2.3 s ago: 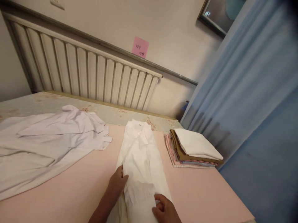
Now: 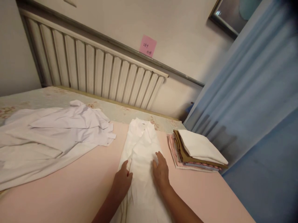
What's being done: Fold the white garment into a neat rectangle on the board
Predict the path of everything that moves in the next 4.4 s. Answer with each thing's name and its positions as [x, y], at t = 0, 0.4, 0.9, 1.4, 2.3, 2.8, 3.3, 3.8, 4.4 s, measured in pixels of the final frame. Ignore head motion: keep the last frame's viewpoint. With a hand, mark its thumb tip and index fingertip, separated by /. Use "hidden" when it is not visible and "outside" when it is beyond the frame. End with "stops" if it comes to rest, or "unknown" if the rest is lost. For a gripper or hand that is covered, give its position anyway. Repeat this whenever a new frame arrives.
left hand: [129, 172]/[128, 161] [129, 173]/[128, 162] [117, 166]/[119, 161] [120, 170]/[121, 164] [120, 169]/[121, 163] [120, 169]/[121, 163] [121, 169]/[121, 163] [121, 169]/[121, 163] [136, 176]/[141, 166]
right hand: [155, 161]/[155, 153] [138, 166]/[138, 156] stops

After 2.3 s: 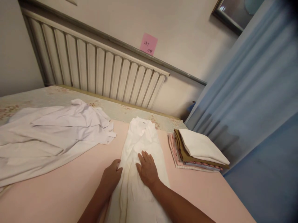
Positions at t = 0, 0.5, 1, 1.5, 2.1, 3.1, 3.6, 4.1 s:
left hand: [120, 167]/[121, 161] [120, 167]/[121, 161] [120, 167]/[121, 161] [121, 167]/[121, 161] [135, 174]/[140, 165] [129, 178]/[135, 166] stops
right hand: [138, 163]/[139, 154] [139, 163]/[139, 154] [139, 163]/[139, 154] [139, 163]/[139, 154] [139, 164]/[139, 154] [134, 153]/[136, 145] [136, 149]/[139, 142] [135, 147]/[139, 140]

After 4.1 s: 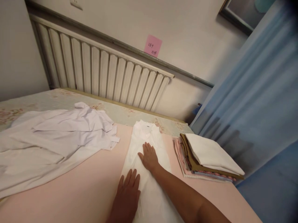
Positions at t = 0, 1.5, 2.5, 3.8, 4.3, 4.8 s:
white long-sleeved shirt: [147, 170] [147, 170] [147, 170] [146, 180] [157, 197] [163, 199]
left hand: [134, 190]/[140, 176] [130, 193]/[138, 178] [126, 203]/[125, 184] outside outside outside
right hand: [139, 153]/[143, 145] [146, 137]/[149, 133] outside/[183, 204] outside outside outside

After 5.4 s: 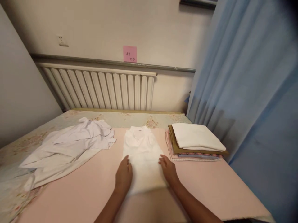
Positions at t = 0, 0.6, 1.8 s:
left hand: [130, 164]/[128, 156] [144, 174]/[143, 163] [112, 193]/[112, 184]
right hand: [160, 160]/[159, 156] [151, 178]/[150, 166] [176, 186]/[173, 175]

